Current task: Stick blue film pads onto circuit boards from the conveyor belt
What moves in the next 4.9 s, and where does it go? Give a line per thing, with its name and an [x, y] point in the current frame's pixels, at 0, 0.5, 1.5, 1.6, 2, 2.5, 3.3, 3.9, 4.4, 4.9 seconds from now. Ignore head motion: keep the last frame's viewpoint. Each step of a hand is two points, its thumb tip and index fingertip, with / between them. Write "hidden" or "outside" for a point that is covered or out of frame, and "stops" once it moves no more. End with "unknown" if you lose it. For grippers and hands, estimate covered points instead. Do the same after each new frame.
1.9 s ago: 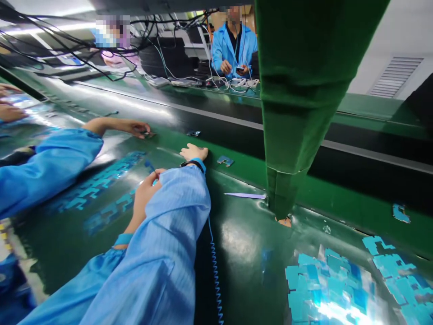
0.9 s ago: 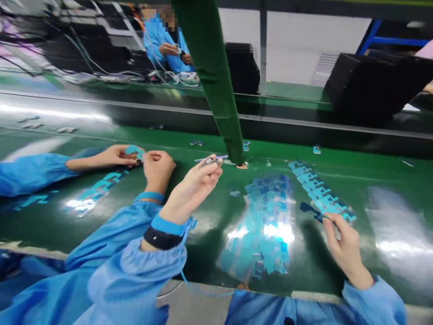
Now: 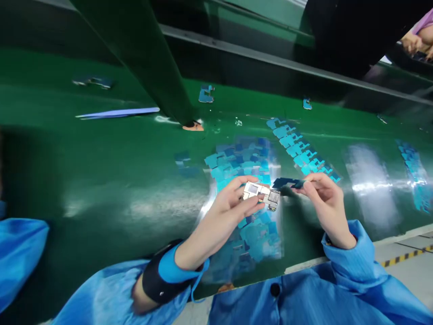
small circuit board: [261, 195] [258, 191] [270, 195] [270, 195] stops
blue film pad: [288, 183] [282, 192] [271, 196] [271, 197] [270, 195] stops
left hand: [263, 194]/[259, 181] [260, 195]/[258, 184] [267, 206]/[268, 184] [265, 204]/[267, 183] [267, 206]/[266, 184] [267, 206]/[266, 185] [265, 209]/[266, 186] [265, 205]/[266, 187] [266, 203]/[268, 187] [264, 200]/[264, 191]
right hand: [304, 184]/[304, 185] [299, 191]/[299, 195] [288, 193]/[292, 190] [288, 193]/[291, 190] [287, 193]/[290, 191] [287, 192]/[289, 192] [287, 193]/[289, 191] [287, 193]/[288, 192] [286, 194]/[287, 192] [282, 196]/[284, 195]

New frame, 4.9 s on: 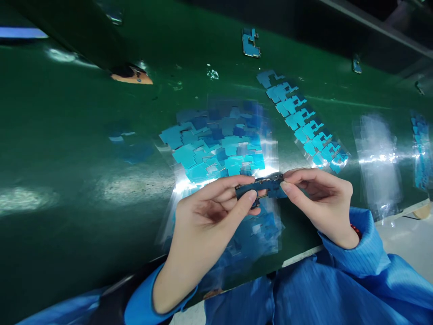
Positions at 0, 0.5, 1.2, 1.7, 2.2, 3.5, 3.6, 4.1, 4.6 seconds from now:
small circuit board: [261, 188] [259, 188] [255, 193] [255, 195] hidden [255, 3] [271, 12] [306, 10] [306, 10]
left hand: [257, 193]/[257, 182] [255, 189]/[253, 189] [259, 193]/[249, 195] [253, 193]/[243, 195] [246, 181]/[238, 189] [189, 163]/[193, 168] [181, 162]/[184, 169] [185, 151]/[157, 188] [131, 124]/[106, 162]
right hand: [282, 187]/[286, 186] [279, 190]/[280, 191] [276, 194]/[278, 198] [287, 182]/[289, 185] [284, 196]/[275, 190] [271, 33]/[269, 51] [271, 36]/[270, 46] [306, 146]/[305, 127] [275, 198]/[278, 161]

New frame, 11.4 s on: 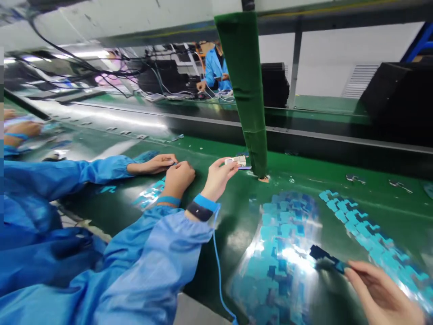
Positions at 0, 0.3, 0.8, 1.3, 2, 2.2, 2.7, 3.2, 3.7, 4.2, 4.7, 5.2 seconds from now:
small circuit board: [237, 162] [287, 210] [302, 237] [306, 250] [305, 251] [305, 252] [305, 251] [305, 252] [305, 251] [305, 250] stops
blue film pad: hidden [329, 256] [317, 252] [308, 253] [307, 254] [307, 254] [306, 254] [306, 254] [305, 251] [305, 250] stops
left hand: [235, 160]/[235, 157] [280, 206]/[283, 200] [301, 246]/[302, 231] [296, 259]/[304, 237] [296, 262]/[305, 238] [296, 261]/[305, 240] [297, 261]/[305, 239] [297, 260]/[306, 239] [297, 259]/[304, 241] [301, 256]/[304, 241] [300, 252]/[301, 246] [302, 246]/[300, 244]

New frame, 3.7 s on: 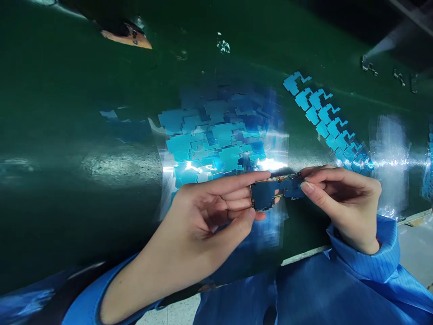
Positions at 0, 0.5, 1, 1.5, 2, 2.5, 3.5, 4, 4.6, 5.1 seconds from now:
left hand: [263, 209]/[273, 175] [270, 202]/[272, 174] [267, 194]/[266, 180] [271, 187]/[265, 181] [268, 188]/[262, 182] [268, 187]/[261, 182] [269, 187]/[256, 179] [285, 221]/[263, 227] [270, 194]/[238, 203] [276, 190]/[263, 181]
right hand: [300, 188]/[306, 184] [298, 189]/[304, 184] [294, 191]/[298, 187] [292, 194]/[295, 192] [292, 189]/[294, 191] [302, 177]/[307, 178] [292, 191]/[286, 190] [293, 190]/[284, 193] [289, 193]/[279, 190] [294, 174]/[290, 182]

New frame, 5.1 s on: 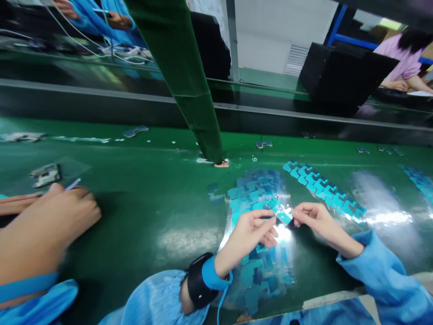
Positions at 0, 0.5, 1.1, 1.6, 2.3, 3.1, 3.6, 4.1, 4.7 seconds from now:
small circuit board: [279, 211] [290, 175] [298, 145] stops
blue film pad: [279, 211] [290, 175] [298, 145] stops
clear plastic backing sheet: hidden [267, 236] [267, 236] [273, 231] [279, 215] [276, 211] stops
left hand: [282, 219]/[277, 219] [254, 197]/[256, 200] [252, 193]/[252, 204] [284, 229]/[286, 236] [277, 218]/[273, 211] [281, 223]/[275, 211] [279, 222]/[277, 229] [276, 223]/[279, 224] [272, 213]/[275, 219]

